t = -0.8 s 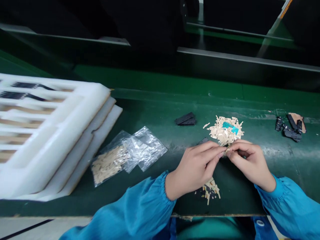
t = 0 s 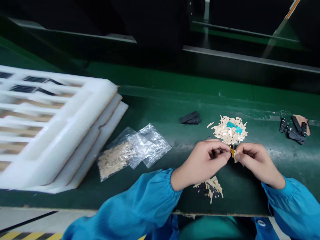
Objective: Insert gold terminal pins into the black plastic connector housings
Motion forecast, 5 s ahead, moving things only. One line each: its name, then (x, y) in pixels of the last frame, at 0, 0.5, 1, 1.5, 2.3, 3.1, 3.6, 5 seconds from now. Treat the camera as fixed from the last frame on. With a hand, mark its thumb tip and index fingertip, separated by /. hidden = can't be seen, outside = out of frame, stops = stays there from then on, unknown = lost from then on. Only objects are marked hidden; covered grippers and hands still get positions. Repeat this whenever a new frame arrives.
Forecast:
black plastic connector housing: hidden hidden hidden hidden hidden hidden (205, 140) (223, 150)
small gold and black terminal piece: (233, 153) (229, 150) (229, 151) (234, 163) (232, 158) (230, 152) (229, 152) (231, 150)
left hand: (229, 155)/(232, 155) (225, 151)/(228, 153) (226, 153)/(227, 157) (237, 161)/(222, 160) (241, 161)/(224, 165) (224, 148)/(222, 151) (206, 143)/(202, 144) (225, 158)/(228, 141)
right hand: (235, 155)/(238, 164) (231, 152)/(228, 156) (234, 151)/(234, 157) (233, 166)/(232, 163) (232, 163)/(233, 163) (233, 154)/(234, 157) (230, 153)/(230, 156) (231, 149)/(232, 153)

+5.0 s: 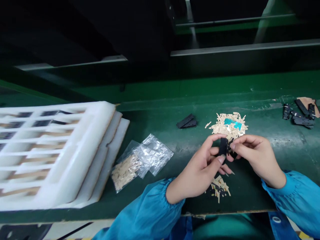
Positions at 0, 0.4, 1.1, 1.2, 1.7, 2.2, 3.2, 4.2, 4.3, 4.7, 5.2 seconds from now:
black plastic connector housing: (223, 147) (224, 148) (224, 148) (224, 148) (225, 149) (226, 148) (226, 148) (226, 149) (227, 149) (226, 153) (227, 155)
left hand: (225, 156)/(227, 139) (226, 158)/(227, 140) (225, 159)/(228, 140) (225, 159)/(228, 140) (226, 160)/(228, 141) (226, 160)/(228, 141) (226, 160)/(227, 140) (227, 161)/(228, 141) (228, 161)/(229, 141) (229, 153)/(224, 167) (230, 154)/(223, 169)
right hand: (230, 146)/(231, 150) (229, 147)/(231, 151) (229, 147)/(232, 152) (229, 147)/(231, 152) (228, 148)/(232, 152) (228, 150)/(232, 152) (228, 153)/(232, 156) (227, 155)/(232, 157) (228, 151)/(235, 158) (228, 149)/(233, 156) (225, 164)/(233, 159)

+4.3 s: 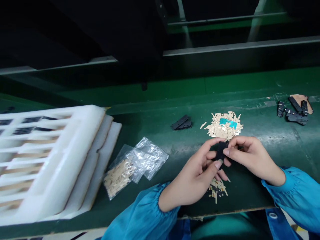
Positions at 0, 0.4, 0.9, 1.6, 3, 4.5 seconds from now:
black plastic connector housing: (221, 150) (220, 154) (222, 155) (222, 156) (276, 114) (276, 114)
left hand: (223, 161)/(224, 141) (224, 153)/(220, 168) (225, 155)/(219, 169) (224, 155)/(221, 169) (215, 185)/(206, 176) (213, 164)/(206, 170)
right hand: (223, 152)/(230, 158) (223, 150)/(229, 156) (219, 164)/(228, 159) (228, 150)/(234, 151) (224, 175)/(225, 177) (217, 181)/(220, 176)

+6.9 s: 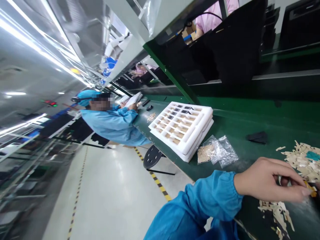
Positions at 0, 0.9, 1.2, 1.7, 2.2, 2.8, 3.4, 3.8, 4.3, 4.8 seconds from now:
black plastic connector housing: (256, 136) (256, 136) (256, 136) (256, 136) (256, 136) (256, 136) (256, 133) (288, 153) (304, 176) (306, 178)
small gold and black terminal piece: (310, 189) (310, 191) (310, 192) (309, 194) (305, 185) (307, 186) (311, 185) (313, 185) (313, 181) (315, 179)
left hand: (307, 199)/(305, 189) (305, 208)/(308, 206) (314, 197)/(301, 194) outside/(302, 196) (311, 195)/(305, 198) (316, 189)/(299, 190) (255, 132)/(252, 133) (286, 155)/(288, 152) (302, 188)/(308, 165) (301, 190)/(312, 170)

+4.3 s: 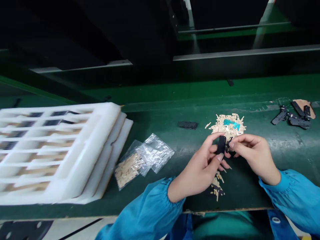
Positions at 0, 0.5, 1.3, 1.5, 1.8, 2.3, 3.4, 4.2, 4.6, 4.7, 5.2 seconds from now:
black plastic connector housing: (222, 145) (223, 147) (217, 142) (214, 147) (212, 147) (217, 140) (223, 149) stops
left hand: (223, 155)/(225, 135) (223, 157)/(227, 137) (220, 150)/(221, 132) (223, 149)/(224, 140) (223, 150)/(222, 139) (219, 148)/(220, 128) (223, 159)/(226, 140) stops
right hand: (229, 144)/(230, 146) (228, 145)/(229, 147) (230, 147)/(232, 148) (227, 150)/(229, 152) (230, 152)/(227, 157) (231, 144)/(232, 147) (228, 146)/(229, 149) (226, 148)/(229, 150) (225, 148)/(231, 151) (224, 148)/(231, 151) (226, 148)/(231, 154)

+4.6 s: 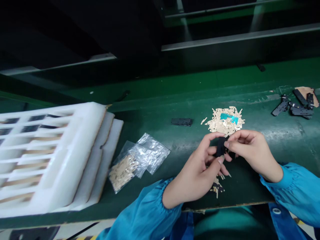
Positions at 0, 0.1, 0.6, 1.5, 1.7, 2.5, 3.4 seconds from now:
left hand: (222, 157)/(224, 138) (222, 157)/(224, 138) (223, 158)/(222, 138) (223, 157)/(223, 137) (221, 156)/(221, 137) (222, 147)/(219, 160) (221, 149)/(219, 162)
right hand: (222, 145)/(229, 148) (222, 146)/(229, 147) (223, 146)/(229, 151) (224, 151)/(227, 153) (223, 151)/(228, 148) (225, 147)/(231, 153) (231, 145)/(235, 145)

